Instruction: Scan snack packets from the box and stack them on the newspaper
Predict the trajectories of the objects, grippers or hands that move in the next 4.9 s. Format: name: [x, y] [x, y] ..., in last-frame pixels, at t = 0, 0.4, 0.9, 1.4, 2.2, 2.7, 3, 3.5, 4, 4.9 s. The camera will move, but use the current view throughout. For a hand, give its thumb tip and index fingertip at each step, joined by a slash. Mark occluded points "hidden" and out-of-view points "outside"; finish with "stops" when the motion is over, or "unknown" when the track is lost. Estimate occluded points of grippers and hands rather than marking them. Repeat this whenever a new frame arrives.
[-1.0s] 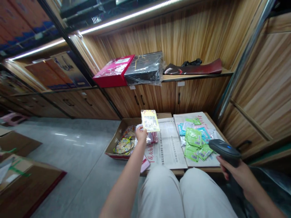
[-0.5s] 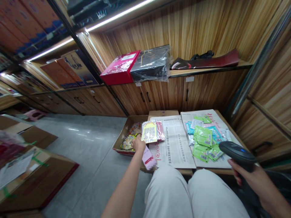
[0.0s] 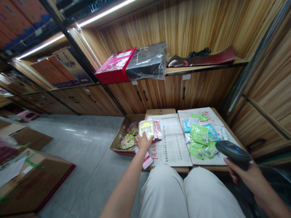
black barcode scanner: [235, 155] [235, 152] [239, 151] [239, 152] [217, 149] [216, 146] [219, 146] [223, 148] [225, 149] [237, 150]
green snack packet: [199, 134] [199, 134] [200, 130] [200, 130] [178, 128] [181, 127] [175, 127] [168, 128] [166, 126] [166, 126]
left hand: [152, 136]/[144, 133] [170, 130]/[167, 126] [200, 136]/[190, 130] [198, 135]/[190, 130] [176, 135]/[175, 132] [179, 135]/[178, 132] unknown
right hand: [221, 158]/[226, 164] [224, 155]/[227, 160] [228, 154]/[231, 162] [227, 154]/[230, 160] [209, 155]/[214, 159] [207, 152]/[214, 156] [210, 151]/[216, 157] [213, 153]/[218, 158] [215, 154]/[221, 159] [226, 153]/[231, 161]

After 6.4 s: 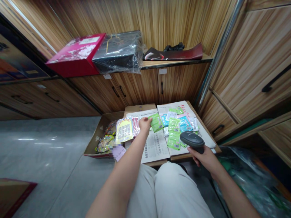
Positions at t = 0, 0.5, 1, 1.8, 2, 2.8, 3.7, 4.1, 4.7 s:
black barcode scanner: [193, 142] [196, 142] [197, 142] [203, 142] [204, 141] [197, 145] stops
green snack packet: [156, 122] [147, 134] [149, 139] [148, 136] stops
green snack packet: [174, 140] [174, 140] [174, 140] [174, 140] [175, 140] [164, 125] [151, 127] [146, 128] [145, 124]
left hand: [152, 118]/[150, 120] [143, 128]/[144, 127] [153, 140]/[155, 135] [173, 141]/[169, 134] [172, 141]/[168, 135] [164, 129]/[162, 126] unknown
right hand: [186, 148]/[191, 151] [189, 148]/[193, 153] [189, 148]/[194, 152] [195, 147]/[200, 151] [196, 147]/[199, 151] [190, 151]/[193, 154] [190, 151]/[195, 155] stops

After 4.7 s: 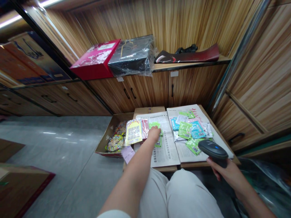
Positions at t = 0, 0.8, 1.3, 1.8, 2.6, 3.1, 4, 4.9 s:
black barcode scanner: [214, 152] [219, 152] [220, 152] [213, 151] [212, 150] [212, 151] [222, 153] [233, 152]
green snack packet: [185, 130] [185, 128] [185, 128] [173, 126] [168, 125] [156, 138] stops
left hand: [157, 135]/[159, 133] [181, 130]/[176, 126] [182, 133]/[177, 128] [172, 132]/[171, 132] [166, 128]/[164, 127] [151, 139]/[151, 135] [173, 137]/[173, 136] [197, 134]/[191, 130]
right hand: [206, 158]/[210, 165] [210, 158]/[214, 162] [213, 158]/[216, 162] [205, 158]/[207, 161] [202, 156]/[206, 161] [203, 158]/[207, 163] [212, 158]/[216, 163] [223, 156]/[225, 161]

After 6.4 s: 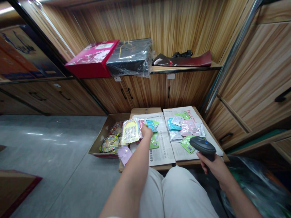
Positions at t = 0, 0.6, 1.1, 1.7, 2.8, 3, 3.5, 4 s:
black barcode scanner: [204, 147] [197, 143] [205, 134] [208, 136] [193, 144] [193, 145] [196, 141] [198, 141]
small white snack packet: [177, 121] [177, 121] [177, 121] [177, 117] [168, 124] [168, 125] [159, 121] [152, 130]
left hand: [149, 131]/[149, 126] [157, 133]/[157, 132] [165, 129]/[165, 128] [179, 122]/[173, 117] [166, 124]/[164, 123] [167, 125]/[164, 123] [159, 124]/[155, 121] [147, 132]/[148, 129]
right hand: [194, 152]/[201, 160] [190, 148]/[194, 153] [196, 139]/[200, 141] [201, 139]/[203, 142] [189, 152]/[194, 153] [188, 153]/[194, 155] [190, 148]/[195, 151] [190, 147]/[196, 150]

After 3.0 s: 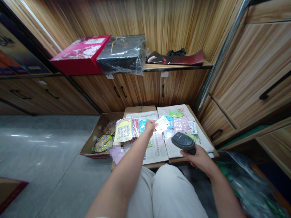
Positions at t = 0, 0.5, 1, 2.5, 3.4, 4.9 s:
black barcode scanner: [184, 143] [188, 139] [190, 139] [198, 139] [195, 138] [189, 139]
small white snack packet: [162, 124] [152, 120] [145, 129] [143, 128] stops
blue snack packet: [170, 122] [170, 122] [170, 122] [169, 120] [170, 120] [164, 123]
left hand: [160, 123]/[158, 122] [152, 122]/[149, 120] [140, 131]/[142, 128] [171, 125]/[163, 119] [172, 124]/[163, 119] [159, 126]/[157, 125]
right hand: [180, 151]/[185, 152] [181, 146]/[187, 149] [182, 145]/[187, 148] [190, 144]/[194, 147] [188, 143]/[191, 146] [180, 143]/[185, 147]

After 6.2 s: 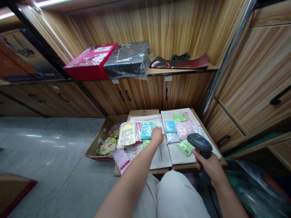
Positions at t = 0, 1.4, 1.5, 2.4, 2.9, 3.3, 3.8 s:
black barcode scanner: [201, 145] [191, 146] [191, 146] [193, 145] [193, 146] [197, 145] [200, 145]
blue snack packet: [170, 127] [160, 122] [160, 122] [147, 130] [149, 130] [146, 130] [146, 130]
left hand: [163, 135]/[162, 131] [159, 127]/[156, 126] [160, 128]/[156, 126] [144, 132]/[142, 130] [147, 135]/[148, 130] [157, 134]/[157, 132] [173, 140]/[166, 132]
right hand: [191, 149]/[195, 153] [184, 152]/[189, 156] [184, 152]/[189, 156] [186, 151]/[190, 155] [185, 151]/[189, 155] [188, 150]/[193, 154] [191, 150]/[195, 154]

